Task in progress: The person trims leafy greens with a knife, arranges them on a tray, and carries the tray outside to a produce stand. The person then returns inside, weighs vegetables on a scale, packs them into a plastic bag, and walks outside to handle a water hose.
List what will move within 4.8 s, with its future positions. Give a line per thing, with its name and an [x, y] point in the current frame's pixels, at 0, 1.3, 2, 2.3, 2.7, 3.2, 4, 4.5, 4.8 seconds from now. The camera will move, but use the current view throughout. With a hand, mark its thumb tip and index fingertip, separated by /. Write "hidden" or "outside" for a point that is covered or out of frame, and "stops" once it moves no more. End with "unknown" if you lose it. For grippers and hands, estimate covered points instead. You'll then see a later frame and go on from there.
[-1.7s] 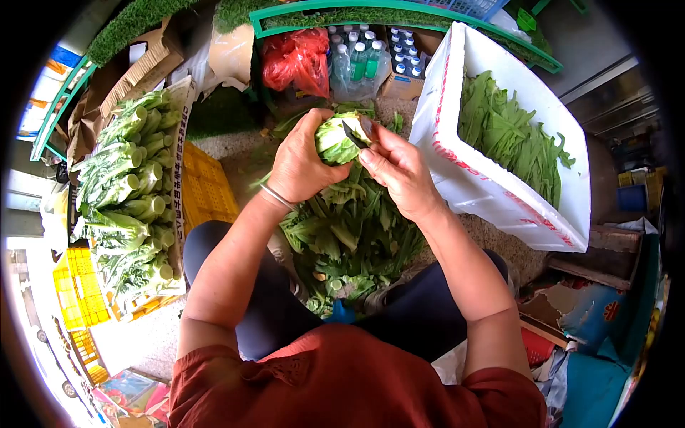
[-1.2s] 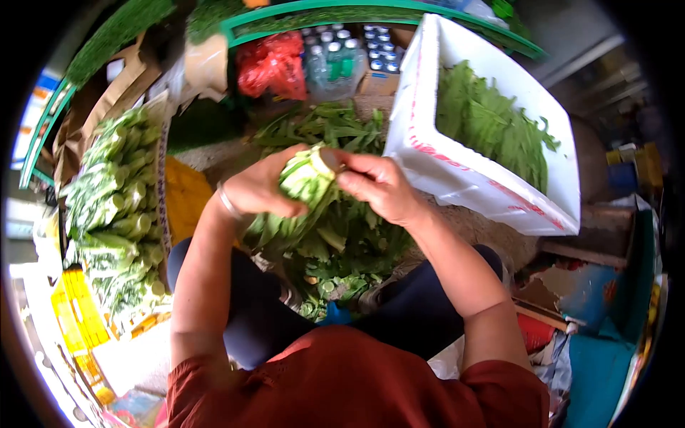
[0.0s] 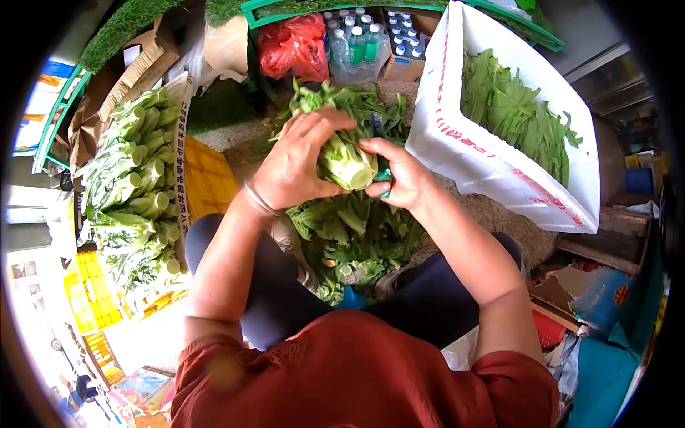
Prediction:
small knife with green handle: [383, 177] [384, 162] [393, 123] [396, 126] [378, 153] [366, 126] [318, 98] [121, 188] [109, 170]
long slender lettuce head: [334, 144] [284, 89] [303, 65] [290, 84] [270, 76] [262, 83] [169, 58] [102, 211] [106, 202]
left hand: [337, 180]/[351, 120] [311, 107]/[309, 96] [307, 106]/[322, 90] [316, 108]/[325, 92] [304, 103]/[312, 87] [332, 116]/[302, 91] [190, 97]/[218, 72] [229, 104]/[245, 104] [242, 105]/[241, 117]
right hand: [368, 140]/[355, 145] [368, 134]/[366, 140] [369, 127]/[357, 123] [365, 132]/[366, 115] [368, 155]/[376, 151] [356, 137]/[365, 133] [297, 69]/[287, 68] [121, 195]/[119, 175] [115, 181]/[116, 153]

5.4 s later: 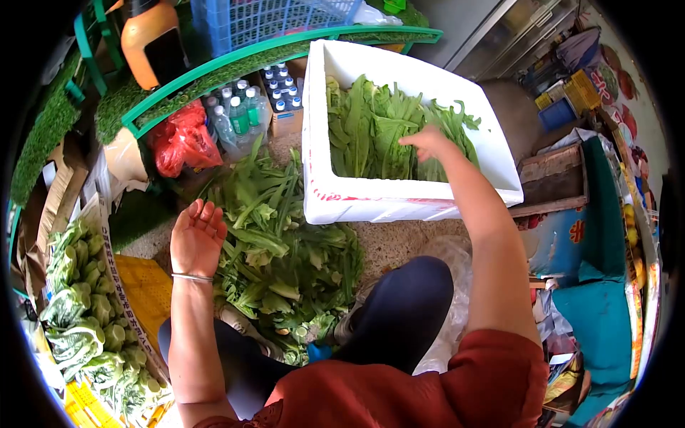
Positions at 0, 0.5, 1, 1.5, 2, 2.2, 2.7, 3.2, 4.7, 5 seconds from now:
small knife with green handle: hidden hidden hidden hidden [237, 254] [232, 250] [253, 247] [293, 254] [277, 239] [300, 261]
broad leafy lettuce head: [437, 144] [433, 148] [437, 96] [204, 240] [184, 253] [191, 250] [198, 251] [196, 243] [161, 218] [161, 230]
left hand: [190, 207]/[199, 203] [212, 196]/[221, 193] [211, 201]/[219, 196] [205, 235]/[228, 213] [171, 227]/[195, 217] [181, 223]/[206, 215] [190, 227]/[212, 224] [193, 238]/[211, 228] [176, 244]/[196, 211] [164, 250]/[190, 202]
right hand: [402, 141]/[414, 143] [394, 155]/[408, 149] [459, 88]/[442, 94] [235, 185]/[250, 186] [235, 269]/[242, 217] [231, 264]/[240, 210] [245, 255]/[237, 226] [282, 234]/[281, 243] [254, 249]/[250, 232] [283, 237]/[283, 237]

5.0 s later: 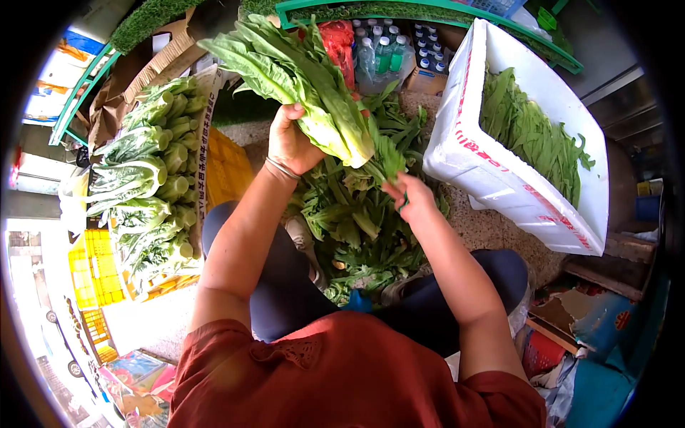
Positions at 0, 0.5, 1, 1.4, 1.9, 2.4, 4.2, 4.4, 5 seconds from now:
small knife with green handle: [404, 198] [401, 173] [395, 130] [214, 20] [135, 127] [186, 65] hidden hidden hidden
broad leafy lettuce head: [303, 91] [297, 85] [257, 58] [156, 45] [132, 136] [181, 124] hidden hidden hidden
left hand: [303, 105]/[343, 83] [325, 111]/[339, 100] [266, 84]/[302, 67] [252, 87]/[269, 94] [261, 165]/[267, 169] [181, 284]/[191, 281] unknown
right hand: [400, 168]/[397, 170] [375, 156]/[380, 142] [388, 110]/[365, 104] [195, 32]/[191, 22] [140, 127]/[127, 112] [181, 73]/[193, 70] unknown

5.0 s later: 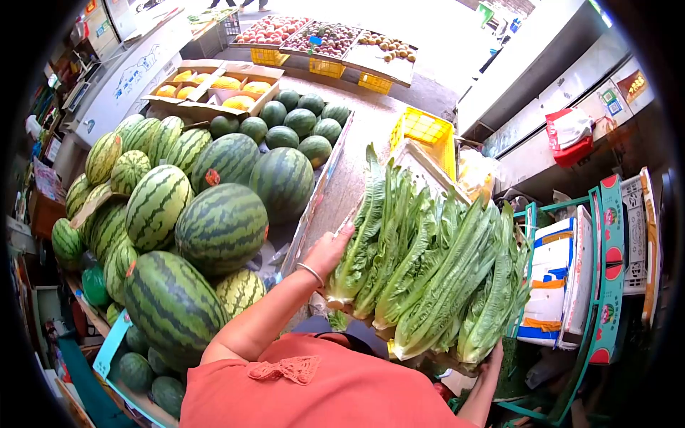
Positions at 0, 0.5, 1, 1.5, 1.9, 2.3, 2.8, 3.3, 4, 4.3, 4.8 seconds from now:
long slender lettuce head: [444, 284] [430, 154] [416, 70] [426, 37] [400, 18] outside outside outside outside outside outside
broad leafy lettuce head: [492, 294] [480, 177] [451, 92] [457, 57] [425, 26] outside outside outside outside outside outside
white foam tray of lettuce: [426, 262] [413, 157] [408, 84] [415, 51] [388, 31] [326, 6] outside outside [217, 1] [219, 3] [227, 4]
left hand: [345, 224]/[340, 244] [334, 133]/[337, 157] [349, 59]/[359, 70] [370, 33]/[373, 46] [354, 21]/[356, 35] [295, 5]/[300, 13] [228, 0]/[233, 7] outside/[201, 2] [192, 3]/[194, 9] [197, 4]/[198, 10] [207, 5]/[208, 10]
right hand: [500, 330]/[491, 327] [502, 206]/[493, 215] [481, 118]/[478, 129] [475, 72]/[471, 78] [441, 32]/[438, 39] outside/[376, 5] outside outside outside outside outside/[251, 2]

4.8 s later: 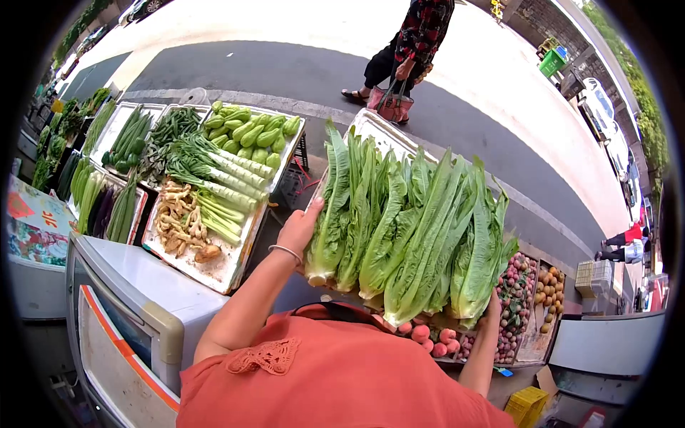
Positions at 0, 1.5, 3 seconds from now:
long slender lettuce head: [425, 241] [337, 48] [214, 19]
broad leafy lettuce head: [478, 257] [354, 40] [225, 7]
white foam tray of lettuce: [405, 223] [324, 50] [206, 24]
left hand: [315, 199]/[315, 223] [293, 45]/[292, 59] [186, 33]/[191, 40]
right hand: [490, 284]/[480, 285] [376, 55]/[373, 62] [241, 7]/[240, 12]

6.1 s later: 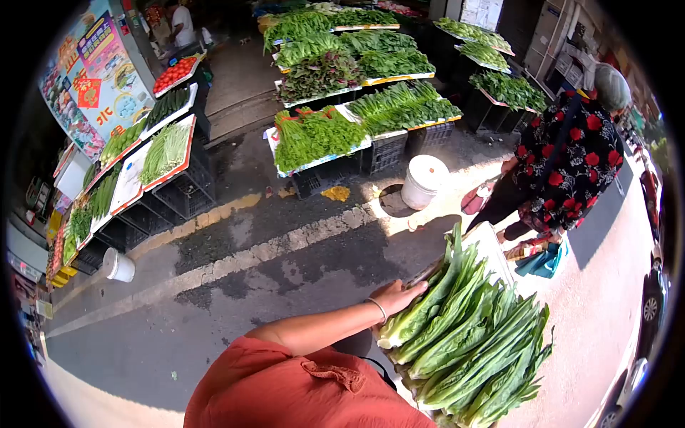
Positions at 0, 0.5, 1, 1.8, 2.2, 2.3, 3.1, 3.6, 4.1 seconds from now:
long slender lettuce head: [482, 358] [543, 275] [568, 204] [551, 135] [551, 122] [550, 119] [550, 108] [546, 97] [516, 77]
broad leafy lettuce head: [514, 380] [568, 298] [591, 215] [568, 139] [564, 123] [563, 120] [561, 110] [555, 96] [525, 76]
white foam tray of lettuce: [466, 326] [534, 256] [563, 195] [549, 130] [546, 117] [545, 116] [546, 105] [543, 94] [516, 76]
left hand: [425, 284]/[401, 292] [508, 204]/[491, 216] [532, 159]/[526, 174] [524, 107]/[525, 114] [528, 107]/[528, 115] [528, 107]/[525, 117] [533, 93]/[532, 99] [531, 87]/[531, 91] [504, 72]/[504, 77]

